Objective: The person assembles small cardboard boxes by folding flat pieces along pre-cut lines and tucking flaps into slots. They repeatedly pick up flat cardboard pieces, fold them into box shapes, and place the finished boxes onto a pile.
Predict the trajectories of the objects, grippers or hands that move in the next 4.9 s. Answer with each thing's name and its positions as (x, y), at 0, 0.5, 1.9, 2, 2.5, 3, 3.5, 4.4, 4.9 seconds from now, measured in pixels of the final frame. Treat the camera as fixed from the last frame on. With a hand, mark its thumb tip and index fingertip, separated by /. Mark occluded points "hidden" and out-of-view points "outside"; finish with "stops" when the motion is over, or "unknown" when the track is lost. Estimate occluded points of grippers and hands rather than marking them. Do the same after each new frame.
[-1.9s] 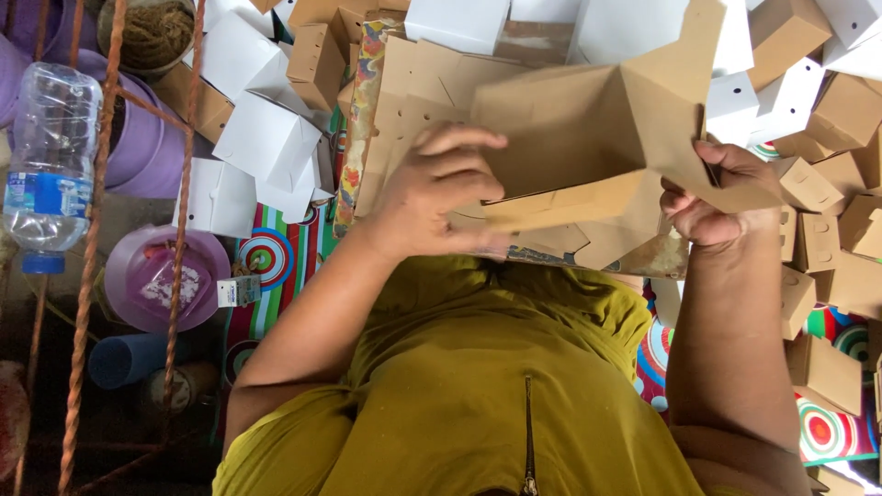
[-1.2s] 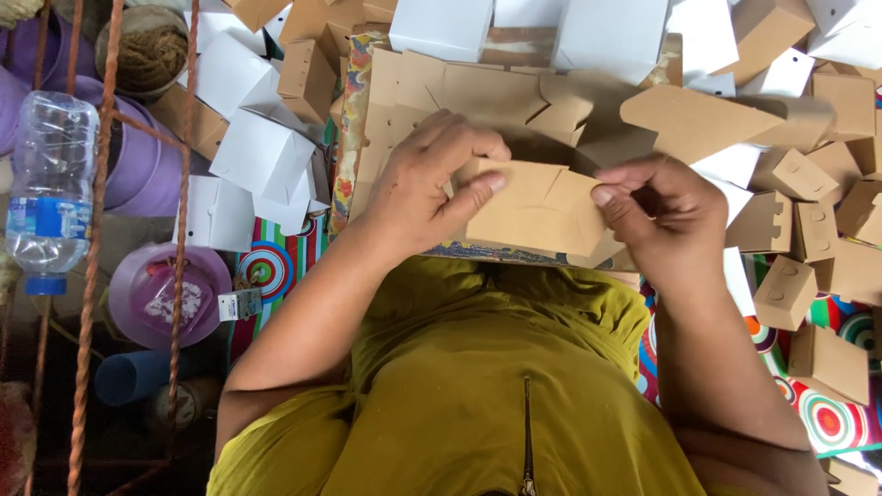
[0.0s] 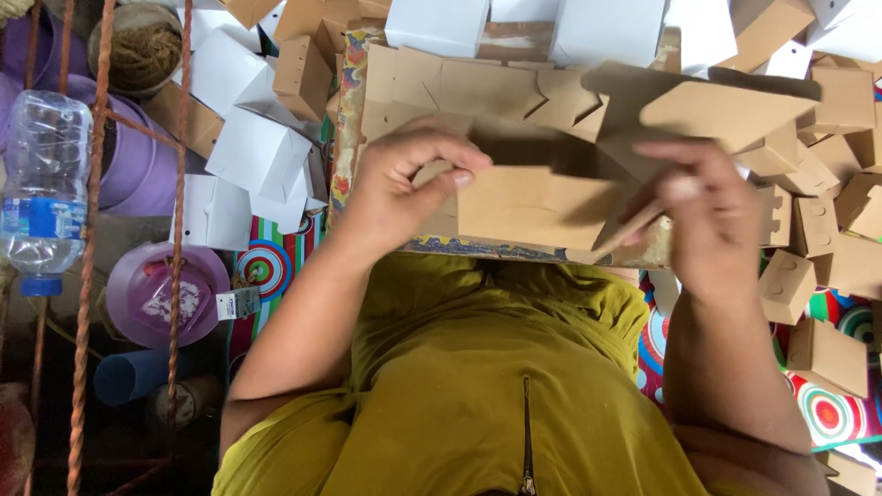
brown cardboard box: (579, 172) (589, 159) (577, 172) (587, 180) (597, 202) (591, 203) (589, 202) (575, 226) (574, 230)
left hand: (473, 172)/(482, 157) (457, 158)/(467, 128) (491, 122)/(515, 101) (509, 115)/(523, 102) (519, 191)/(543, 148) (546, 184)/(542, 148) (524, 168)/(527, 139) (511, 152)/(527, 147) (509, 164)/(526, 155)
right hand: (669, 186)/(646, 153) (631, 198)/(623, 201) (634, 240)/(629, 165) (620, 239)/(668, 151) (645, 160)/(636, 136) (621, 164)/(626, 176) (663, 150)/(658, 159) (616, 186)/(621, 208) (622, 196)/(618, 210)

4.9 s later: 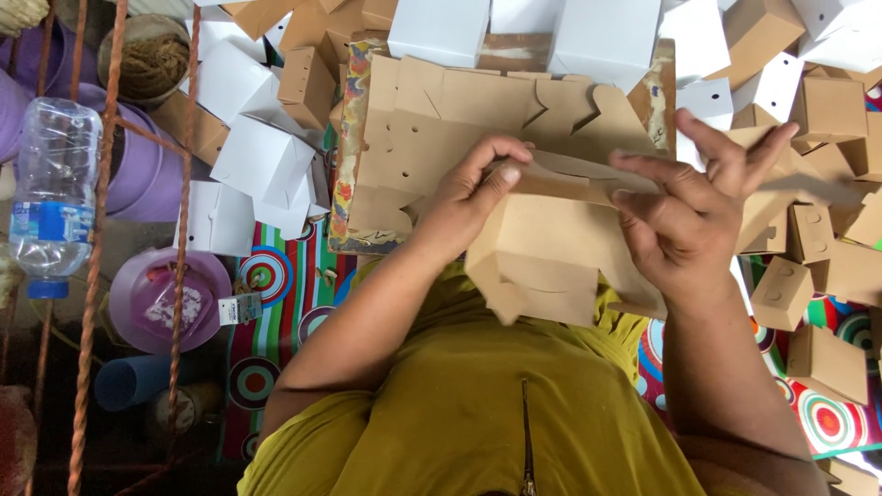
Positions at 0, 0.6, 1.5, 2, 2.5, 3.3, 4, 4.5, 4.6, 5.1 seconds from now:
brown cardboard box: (572, 234) (540, 212) (512, 149) (510, 172) (498, 165) (523, 168) (497, 170) (506, 173) stops
stack of flat brown cardboard pieces: (455, 124) (455, 124) (455, 124) (455, 124) (477, 171) (522, 172) (506, 177) stops
left hand: (509, 171)/(525, 161) (431, 113)/(440, 122) (466, 222)/(474, 200) (499, 171)/(507, 118) (432, 158)/(384, 100) (447, 170)/(424, 118) (406, 107)/(378, 55) (391, 8)/(374, 4) (396, 6)/outside outside
right hand: (618, 201)/(615, 214) (621, 179)/(619, 196) (605, 215)/(592, 202) (548, 164)/(538, 128) (559, 170)/(607, 116) (604, 173)/(627, 124) (510, 176)/(534, 120) (516, 182)/(536, 124) stops

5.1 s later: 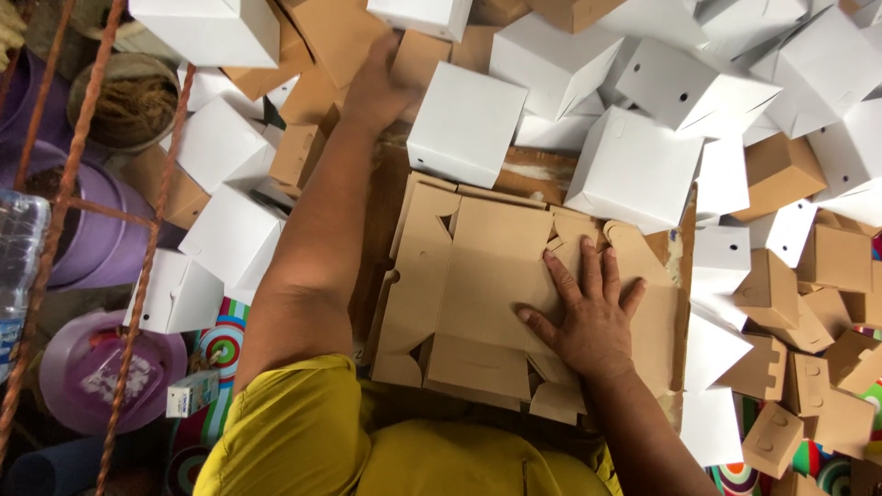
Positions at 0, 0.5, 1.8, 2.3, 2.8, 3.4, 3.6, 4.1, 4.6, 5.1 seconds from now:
brown cardboard box: (419, 62) (416, 56) (447, 150) (507, 282) (519, 281) (538, 275) (528, 274) (538, 314) (517, 325) (518, 388)
left hand: (418, 91)/(402, 48) (432, 103)/(407, 40) (369, 268)/(352, 199) (437, 375)/(432, 314) (443, 376)/(442, 313) (534, 440)/(473, 334) (530, 432)/(505, 341) (404, 380)/(408, 286) (495, 373)/(503, 322) (501, 452)/(538, 372)
right hand: (521, 315)/(548, 253) (521, 315)/(549, 254) (550, 333)/(565, 262) (575, 448)/(641, 345) (572, 431)/(648, 338) (548, 427)/(622, 376) (551, 450)/(597, 387) (676, 439)/(692, 342) (607, 452)/(621, 372) outside/(628, 394)

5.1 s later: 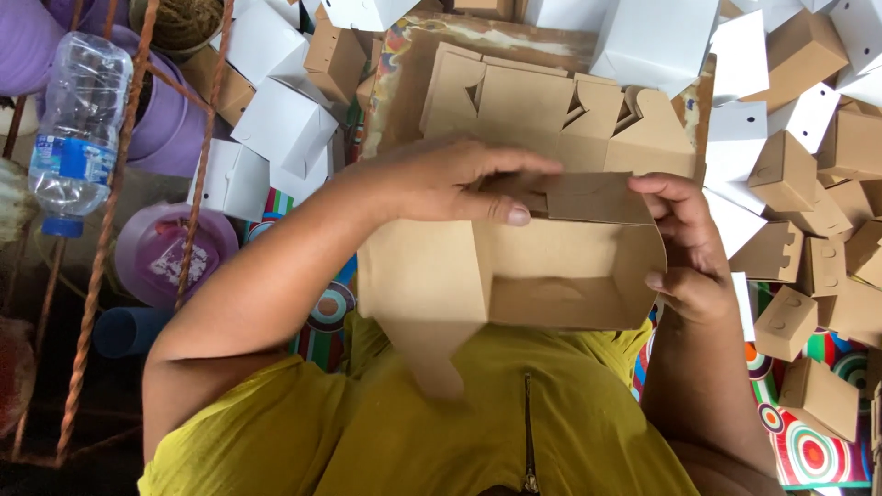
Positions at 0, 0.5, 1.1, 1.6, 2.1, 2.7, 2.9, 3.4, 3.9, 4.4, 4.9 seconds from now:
brown cardboard box: (537, 262) (536, 253) (541, 226) (574, 231) (515, 171) (565, 228) (569, 216) (591, 195) (610, 157) (576, 184) (563, 166)
left hand: (523, 210)/(556, 162) (506, 224)/(531, 174) (504, 173)/(509, 181) (495, 185)/(512, 182) (440, 89)/(427, 105) (410, 83)/(419, 85) (530, 198)/(527, 178) (540, 212)/(542, 215) (494, 142)/(481, 147) (531, 196)/(532, 230) (561, 251)/(504, 254)
right hand: (653, 282)/(637, 189) (601, 256)/(616, 185) (698, 174)/(700, 189) (786, 130)/(795, 144) (668, 195)/(728, 115) (629, 192)/(641, 206) (637, 172)/(637, 187) (637, 166)/(664, 175) (753, 134)/(787, 149) (697, 156)/(736, 172) (677, 162)/(698, 161)

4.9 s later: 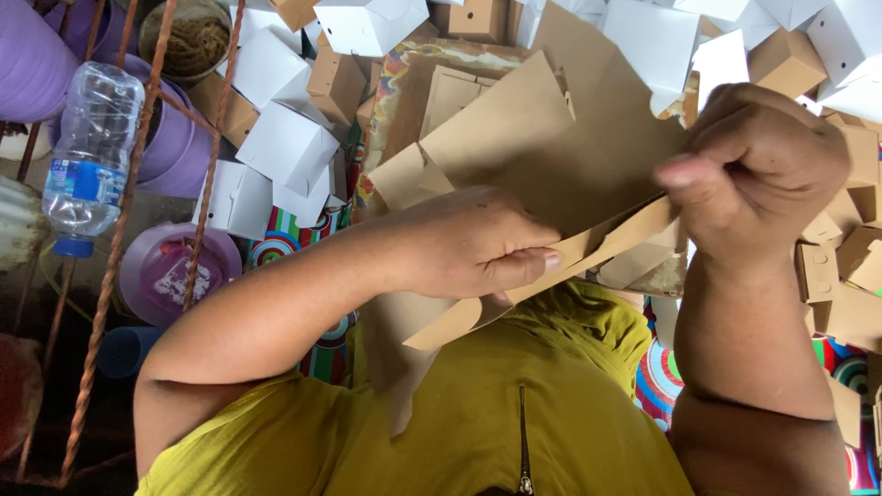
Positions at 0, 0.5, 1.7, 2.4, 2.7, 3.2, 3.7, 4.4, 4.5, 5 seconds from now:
brown cardboard box: (551, 179) (504, 251) (435, 111) (564, 188) (560, 185) (549, 175) (526, 167) (587, 129) stops
white cardboard box: (369, 23) (369, 23) (369, 23) (369, 23) (369, 23) (369, 23) (369, 23) (371, 1) (369, 5) (281, 52)
left hand: (552, 259)/(498, 263) (522, 226)/(472, 228) (367, 79)/(407, 98) (471, 164)/(469, 130) (437, 205)/(414, 210) (419, 182)/(411, 151) (496, 237)/(504, 156) (388, 82)/(397, 20) (370, 72)/outside (304, 63)/(310, 44)
right hand: (656, 173)/(677, 172) (625, 216)/(600, 194) (504, 286)/(588, 171) (698, 186)/(692, 207) (688, 212)/(679, 222) (684, 226)/(714, 217) (543, 217)/(576, 155) stops

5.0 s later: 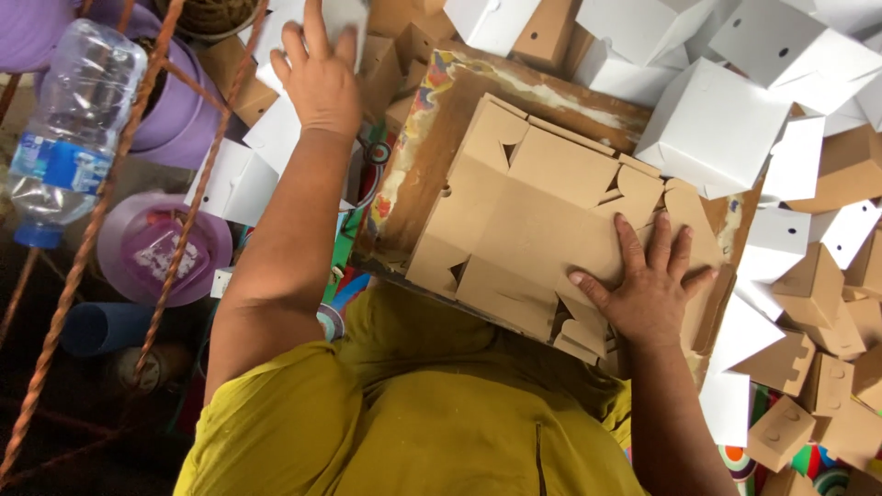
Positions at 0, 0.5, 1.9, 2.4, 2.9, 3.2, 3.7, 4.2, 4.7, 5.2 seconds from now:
brown cardboard box with a hole: hidden (402, 33) (513, 245) (569, 280) (582, 280) (578, 276) (580, 276) (574, 277) (577, 315) (573, 313)
white cardboard box: (314, 41) (281, 69) stops
left hand: (338, 53)/(349, 34) (412, 42)/outside (447, 258)/(452, 204) (510, 289)/(502, 224) (561, 375)/(530, 248) (565, 377)/(524, 248) (562, 363)/(536, 247) (565, 353)/(517, 233) (485, 336)/(539, 250) (517, 317)/(567, 286)
right hand: (572, 277)/(619, 216) (573, 281)/(622, 221) (583, 347)/(640, 239) (581, 348)/(673, 260) (575, 340)/(731, 298) (565, 346)/(697, 291) (584, 355)/(696, 308) (584, 358)/(672, 301) (635, 369)/(729, 300) (566, 363)/(625, 296)

